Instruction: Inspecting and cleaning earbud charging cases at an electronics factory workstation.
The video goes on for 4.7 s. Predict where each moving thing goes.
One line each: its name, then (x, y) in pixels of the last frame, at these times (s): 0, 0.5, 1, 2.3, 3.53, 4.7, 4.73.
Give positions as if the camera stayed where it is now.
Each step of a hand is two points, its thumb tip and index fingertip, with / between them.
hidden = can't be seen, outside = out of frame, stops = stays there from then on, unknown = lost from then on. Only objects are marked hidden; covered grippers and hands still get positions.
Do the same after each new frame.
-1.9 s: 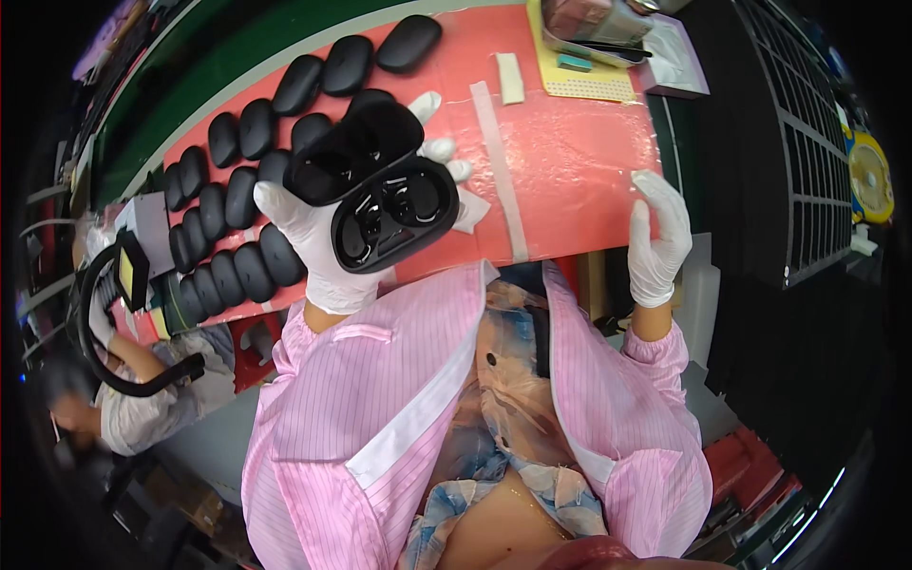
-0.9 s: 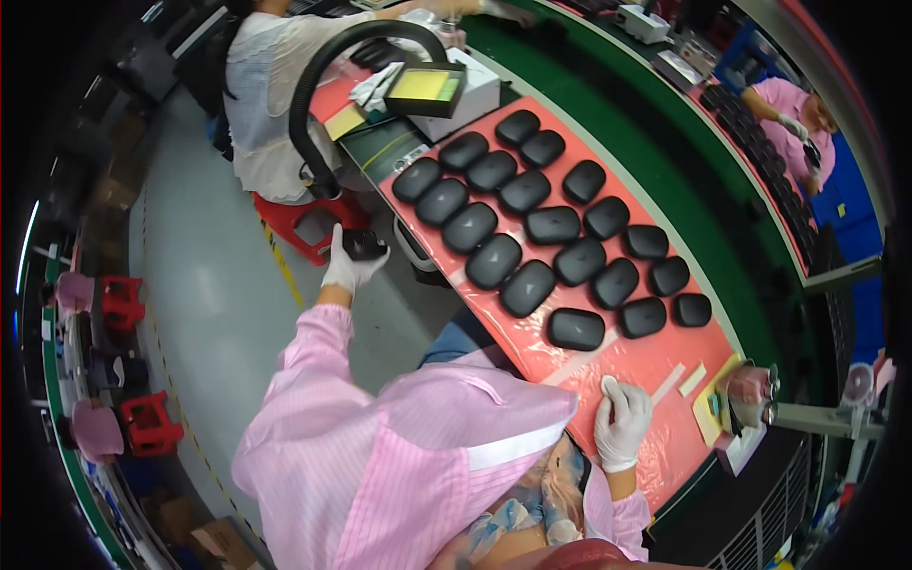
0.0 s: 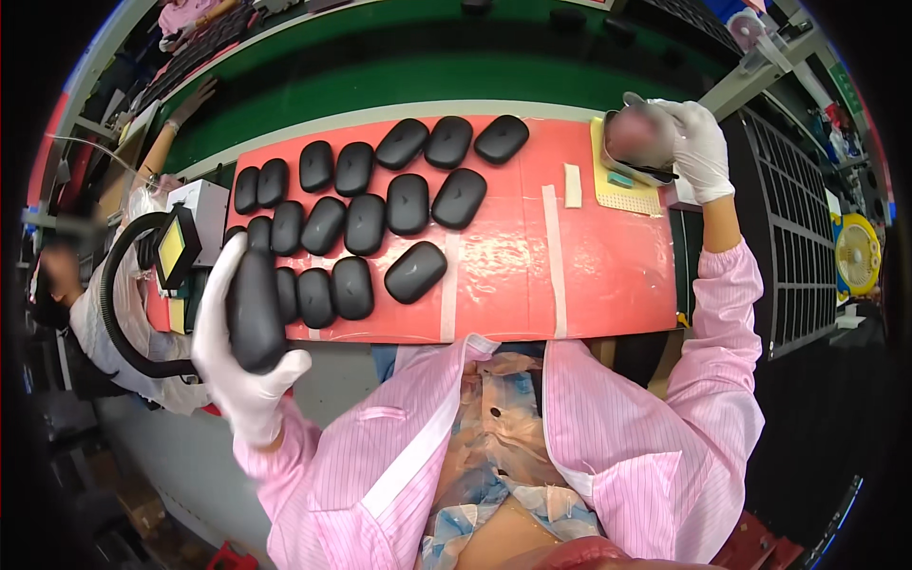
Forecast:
black earbud charging case: (256, 309) (456, 228) (469, 246) (471, 241) (493, 258) (530, 259) (530, 260)
small white cleaning cloth: (492, 262) (492, 242) (504, 225) (562, 206) hidden hidden hidden
left hand: (307, 345)/(235, 245) (360, 199)/(473, 150) (424, 204)/(494, 168) (383, 186)/(484, 189) (508, 262)/(463, 182) (544, 303)/(517, 196) (545, 303)/(517, 196)
right hand: (665, 114)/(660, 104) (544, 232)/(507, 229) (538, 225)/(516, 220) (573, 224)/(564, 204) (520, 256)/(507, 224) (547, 279)/(591, 206) (548, 279)/(594, 205)

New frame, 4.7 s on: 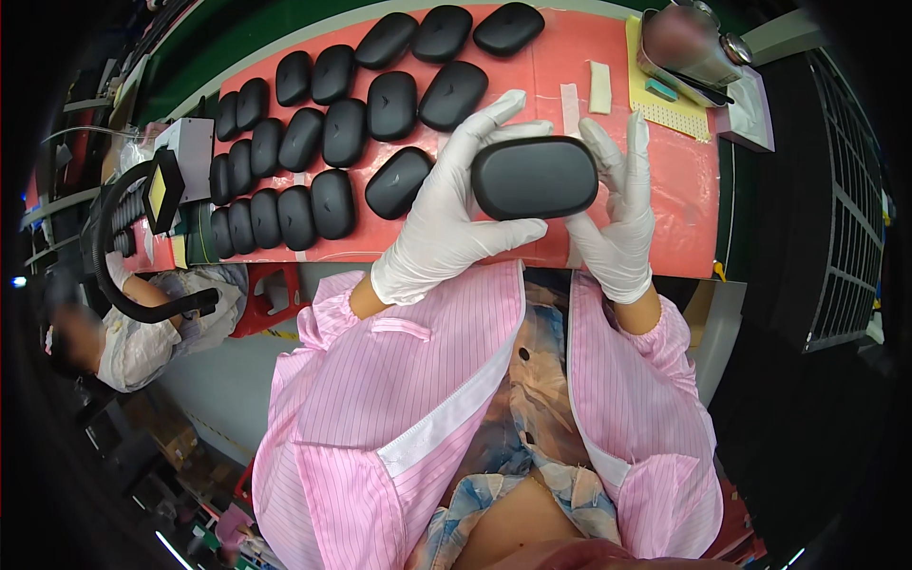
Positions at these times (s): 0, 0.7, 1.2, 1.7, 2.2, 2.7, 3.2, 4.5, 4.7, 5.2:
black earbud charging case: (533, 178) (688, 155) stops
black earbud charging case: (398, 182) (413, 180) (505, 180) (522, 198) (536, 172) (500, 213) (378, 247) (239, 274) (257, 268) (259, 297)
small white cleaning cloth: hidden (571, 154) (571, 154) (571, 154) (571, 154) (571, 154) (554, 164) (501, 164) (513, 162) (449, 180)
left hand: (545, 235)/(517, 99) (424, 211)/(397, 156) (514, 224)/(492, 135) (535, 257)/(502, 156) (543, 252)/(517, 157) (442, 157)/(530, 155) (243, 254)/(421, 163) (231, 272)/(238, 262) (232, 277)/(241, 262) (218, 331)/(241, 259)
right hand: (560, 201)/(622, 118) (700, 163)/(712, 145) (524, 248)/(526, 155) (538, 241)/(530, 145) (564, 227)/(556, 209) (708, 232)/(710, 226) (577, 173)/(571, 151) (555, 161)/(530, 144) (561, 163)/(537, 146) (511, 177)/(489, 164)

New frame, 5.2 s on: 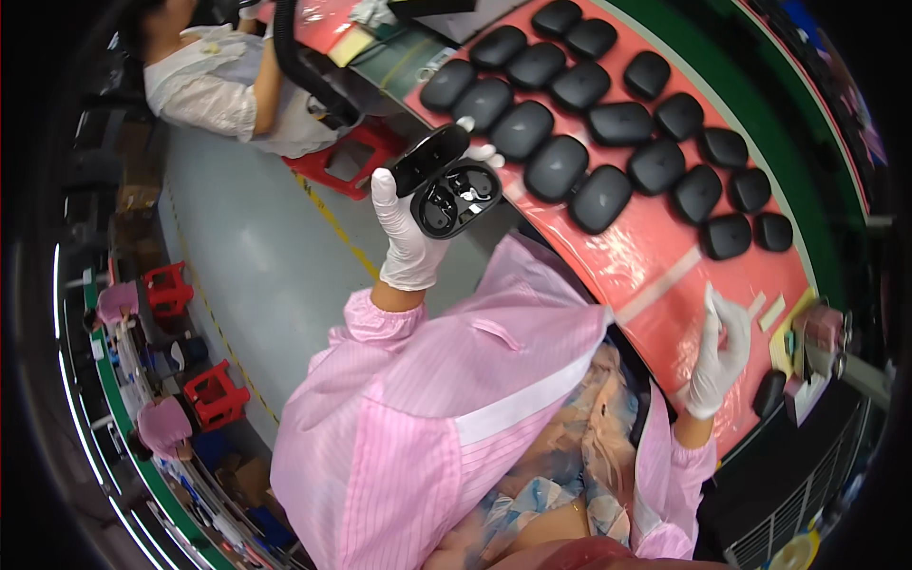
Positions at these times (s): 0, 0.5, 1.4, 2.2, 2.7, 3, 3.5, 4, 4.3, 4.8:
black earbud charging case: (447, 185) (687, 266) (695, 293) (708, 292) (714, 300) (689, 298) (710, 272) (703, 286) (699, 306) (704, 301)
small white cleaning cloth: (711, 296) (723, 307) hidden (770, 297) (706, 332) (709, 309) (743, 320) (695, 309) (739, 293) (713, 300)
left hand: (370, 167)/(458, 132) (697, 219)/(725, 212) (727, 257)/(738, 256) (726, 236)/(740, 257) (734, 259)/(743, 259) (722, 228)/(717, 273) (710, 176)/(734, 249) (705, 255)/(713, 275) (707, 280)/(718, 298) (691, 312)/(745, 254)
right hand: (707, 314)/(708, 296) (721, 323)/(708, 301) (693, 313)/(691, 287) (758, 311)/(763, 292) (710, 341)/(707, 331) (709, 330)/(703, 319) (736, 334)/(740, 313) (711, 335)/(723, 316) (728, 320)/(743, 290) (708, 327)/(721, 298)

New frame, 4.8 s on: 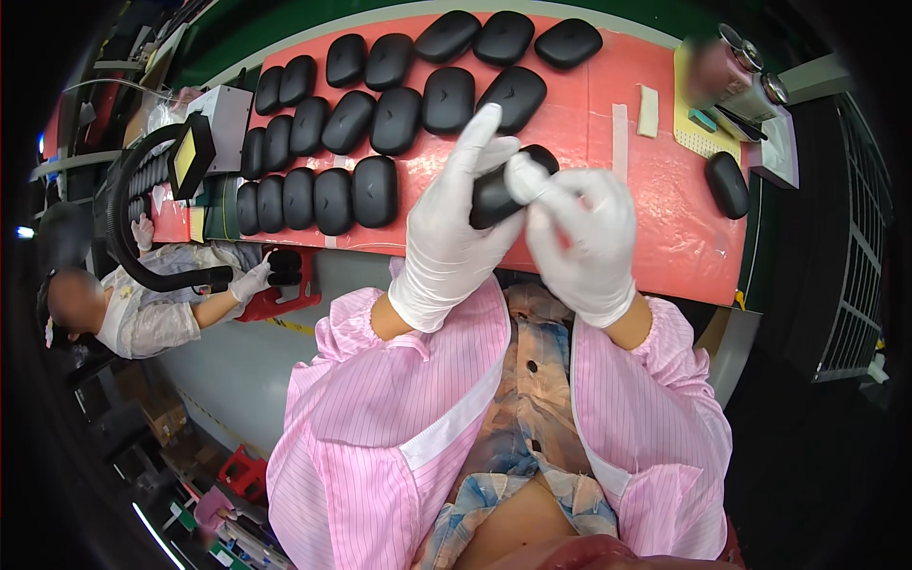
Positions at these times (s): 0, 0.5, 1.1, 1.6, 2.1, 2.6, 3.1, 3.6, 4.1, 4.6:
black earbud charging case: (727, 184) (727, 184) (727, 184) (727, 184) (727, 184) (727, 184) (716, 182) (719, 178) (823, 236) hidden
black earbud charging case: (506, 188) (516, 193) (496, 182) (504, 160) (548, 165) (744, 212) (694, 218) (695, 209) (792, 262) (852, 142)
small white cleaning cloth: (522, 177) (493, 211) (526, 161) (586, 194) (591, 196) stops
black earbud charging case: hidden hidden hidden hidden hidden outside outside outside outside (469, 83)
black earbud charging case: hidden hidden hidden hidden hidden outside outside outside outside (425, 33)
left hand: (519, 205)/(488, 112) (522, 207)/(462, 111) (467, 137)/(522, 140) (451, 110)/(516, 105) (513, 83)/(630, 103) (641, 141)/(646, 102) outside outside outside (423, 138)/(424, 66)
right hand: (550, 201)/(520, 170) (564, 215)/(523, 184) (557, 187)/(526, 163) (606, 223)/(588, 195) (662, 235)/(672, 190) (744, 219)/(750, 196) (693, 232)/(706, 211) (693, 227)/(707, 204) (791, 275)/(809, 253) (851, 142)/(862, 158)

